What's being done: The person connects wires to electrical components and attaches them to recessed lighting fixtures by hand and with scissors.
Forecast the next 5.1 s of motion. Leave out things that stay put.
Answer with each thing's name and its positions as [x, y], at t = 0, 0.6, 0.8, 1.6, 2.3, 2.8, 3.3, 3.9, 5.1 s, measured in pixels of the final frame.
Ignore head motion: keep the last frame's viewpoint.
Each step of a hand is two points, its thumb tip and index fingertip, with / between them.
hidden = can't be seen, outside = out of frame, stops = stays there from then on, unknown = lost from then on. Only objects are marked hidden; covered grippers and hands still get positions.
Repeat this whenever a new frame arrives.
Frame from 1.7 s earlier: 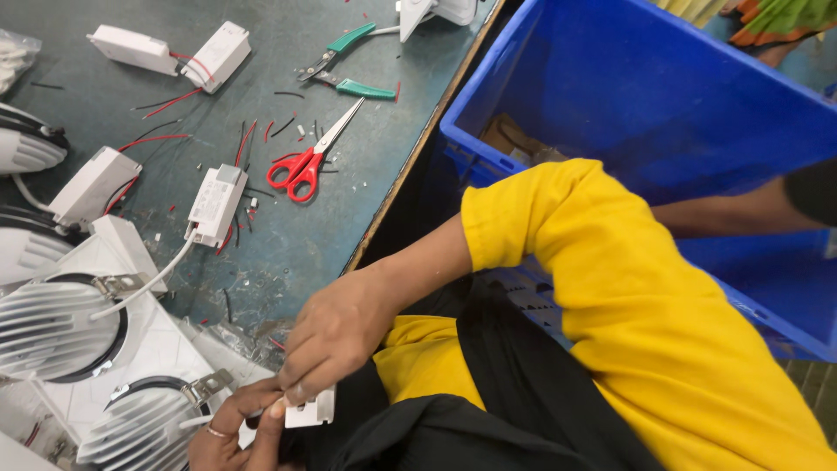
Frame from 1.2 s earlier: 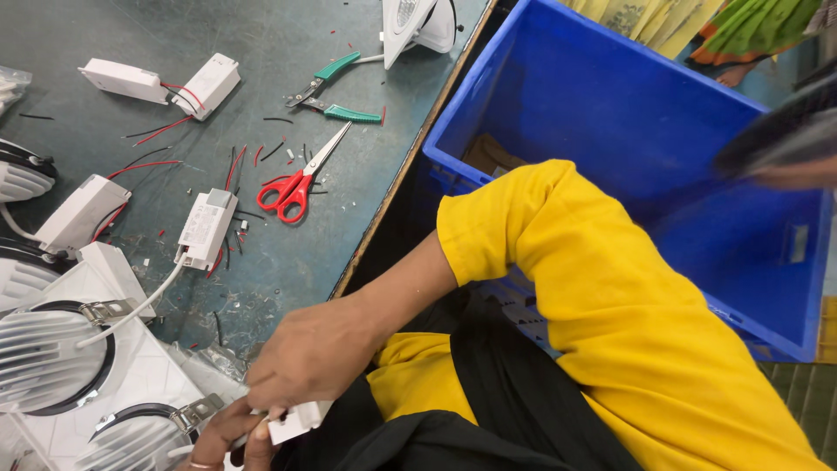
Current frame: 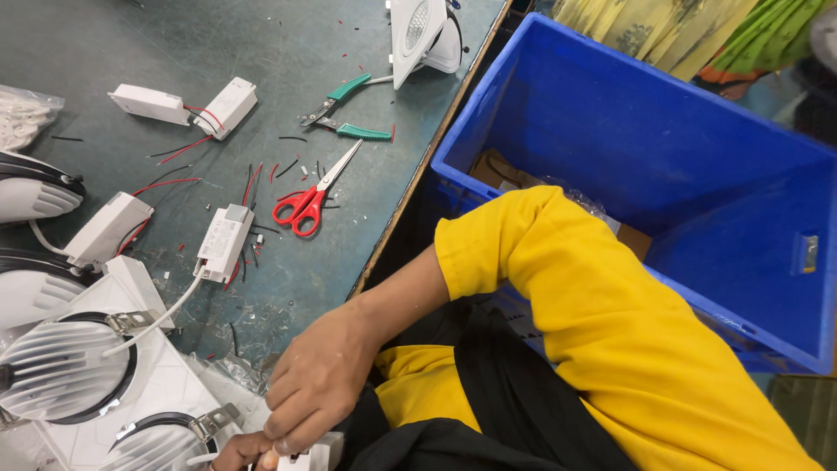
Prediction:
white LED driver box: [307, 459] [335, 407] [324, 408] [305, 433] [304, 425] [315, 432] [283, 392] [290, 384] [294, 357]
left hand: [280, 444]/[285, 441] [298, 422]/[294, 420] [297, 430]/[285, 433] [277, 444]/[280, 442] [275, 447]/[276, 444] [271, 459]/[267, 456] [267, 443]/[267, 444] [270, 430]/[266, 436] [279, 404]/[273, 396]
right hand: [303, 438]/[279, 443] [319, 402]/[328, 399] [310, 390]/[322, 386] [295, 409]/[285, 409] [332, 428]/[280, 406] [353, 425]/[294, 430] [304, 380]/[270, 372] [306, 375]/[273, 366] [317, 356]/[273, 349]

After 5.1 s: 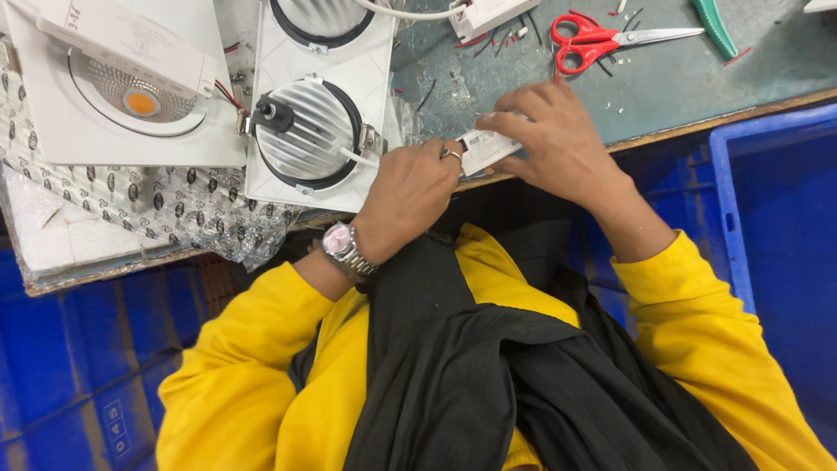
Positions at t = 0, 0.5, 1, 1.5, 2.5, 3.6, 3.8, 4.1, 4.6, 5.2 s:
red-handled scissors: [608, 42] [608, 42] [608, 42] [592, 23] [681, 33] [522, 110] [520, 110] [511, 114] [513, 119] [531, 134]
left hand: [442, 169]/[445, 157] [439, 160]/[436, 156] [441, 166]/[437, 161] [442, 165]/[437, 160] [440, 173]/[437, 170] stops
right hand: [496, 166]/[484, 123] [490, 169]/[477, 120] [524, 133]/[517, 83] [609, 40]/[590, 3] outside [593, 86]/[532, 84] [591, 89]/[531, 82] [577, 99]/[519, 96] [574, 115]/[519, 121] [606, 135]/[542, 129]

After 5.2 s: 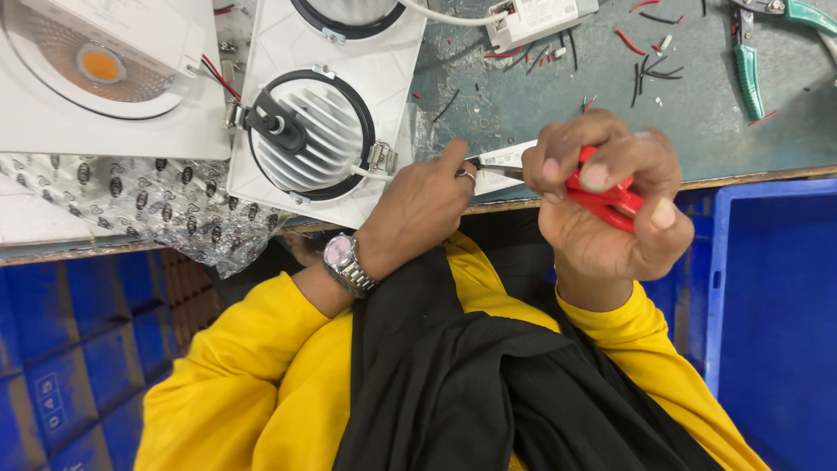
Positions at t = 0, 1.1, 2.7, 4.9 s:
white LED driver box: [504, 167] [515, 167] [501, 148] hidden
white twin recessed light fixture: [330, 58] [330, 58] [347, 59] hidden
red-handled scissors: [585, 184] [529, 214] [523, 206] [665, 136]
left hand: [458, 189]/[456, 186] [455, 187]/[451, 183] [362, 142]/[292, 82] unknown
right hand: [674, 207]/[598, 183] [509, 208]/[498, 158] [502, 203]/[503, 155] [721, 106]/[697, 81]

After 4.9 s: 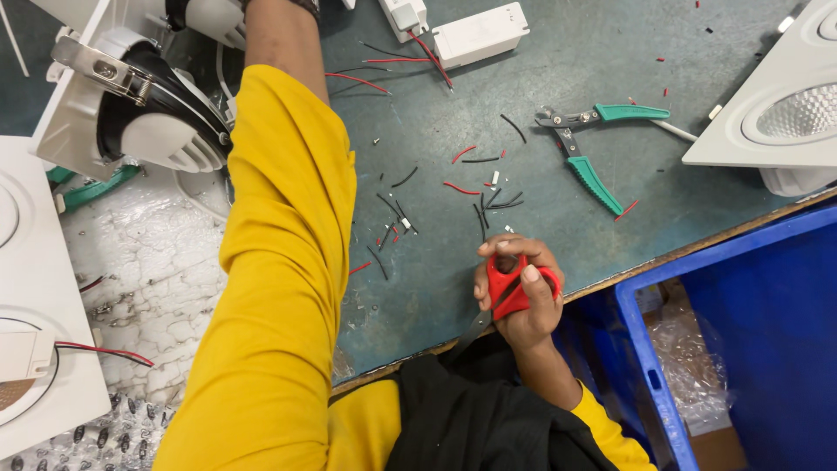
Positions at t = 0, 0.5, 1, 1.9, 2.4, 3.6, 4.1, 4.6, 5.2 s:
red-handled scissors: [505, 296] [503, 298] [507, 323] [540, 215] [509, 321] stops
white LED driver box: [479, 35] hidden hidden [190, 463] outside [174, 451] [310, 382] outside outside
white LED driver box: [404, 16] hidden hidden [184, 351] [172, 358] [161, 357] [311, 289] [212, 463] [212, 463]
white twin recessed light fixture: [778, 111] [778, 111] [778, 111] [778, 111] [778, 111] [819, 127] outside [485, 175] [207, 288]
right hand: [531, 272]/[504, 250] [535, 266]/[509, 244] [542, 271]/[516, 250] [517, 204]/[536, 166] [317, 380]/[286, 305] [694, 172]/[719, 132] [717, 211]/[754, 154] [420, 330]/[386, 292] outside

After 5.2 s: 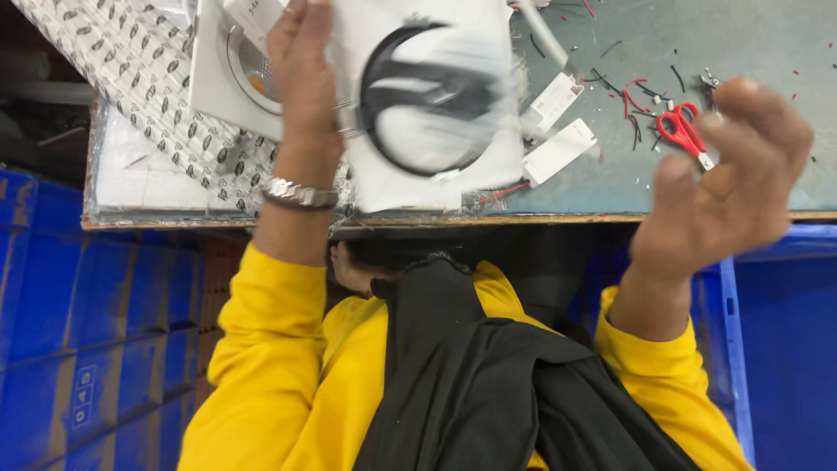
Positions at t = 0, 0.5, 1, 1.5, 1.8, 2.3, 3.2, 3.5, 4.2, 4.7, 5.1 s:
white twin recessed light fixture: [425, 85] [429, 123] [427, 113] [446, 124] [450, 120] [424, 126] [425, 119] [426, 108] [421, 100] stops
left hand: [317, 8]/[331, 10] [381, 87]/[392, 104] [378, 79]/[379, 82] [426, 121]/[428, 98] [470, 212]/[426, 142] [432, 204]/[410, 186] [434, 181]/[414, 156] [487, 220]/[499, 189] [511, 172]/[511, 165] [509, 164]/[506, 164] [518, 162]/[515, 162]
right hand: [645, 159]/[685, 105] [550, 190]/[538, 128] [531, 212]/[503, 172] [492, 225]/[489, 192] [489, 209]/[491, 197] [499, 199]/[503, 188] [519, 180]/[520, 166] [519, 177]/[520, 163] [520, 170]/[523, 170] [573, 152]/[567, 151] [521, 166]/[518, 155]

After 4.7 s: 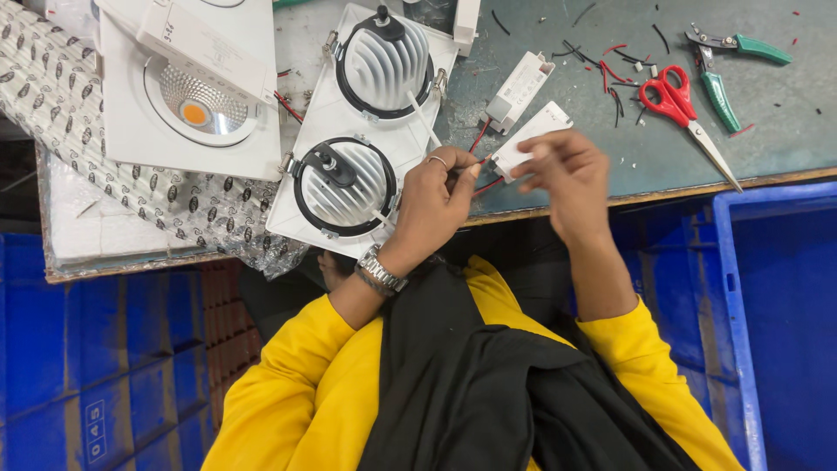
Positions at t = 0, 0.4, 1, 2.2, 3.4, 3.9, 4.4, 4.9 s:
white LED driver box: [530, 139] [530, 139] [530, 139] [516, 155] [510, 159] [499, 172] [506, 176] [503, 179]
left hand: [475, 169]/[472, 168] [483, 168]/[480, 166] [475, 154]/[475, 157] [466, 164]/[458, 167] [461, 173]/[455, 170] [460, 172]/[454, 169] [466, 161]/[469, 143] [470, 142]/[468, 132]
right hand: [539, 148]/[533, 146] [488, 168]/[484, 156] [484, 156]/[490, 149] [500, 193]/[515, 132] [509, 161]/[520, 147] [494, 203]/[497, 148] [497, 203]/[502, 151] [499, 205]/[501, 154]

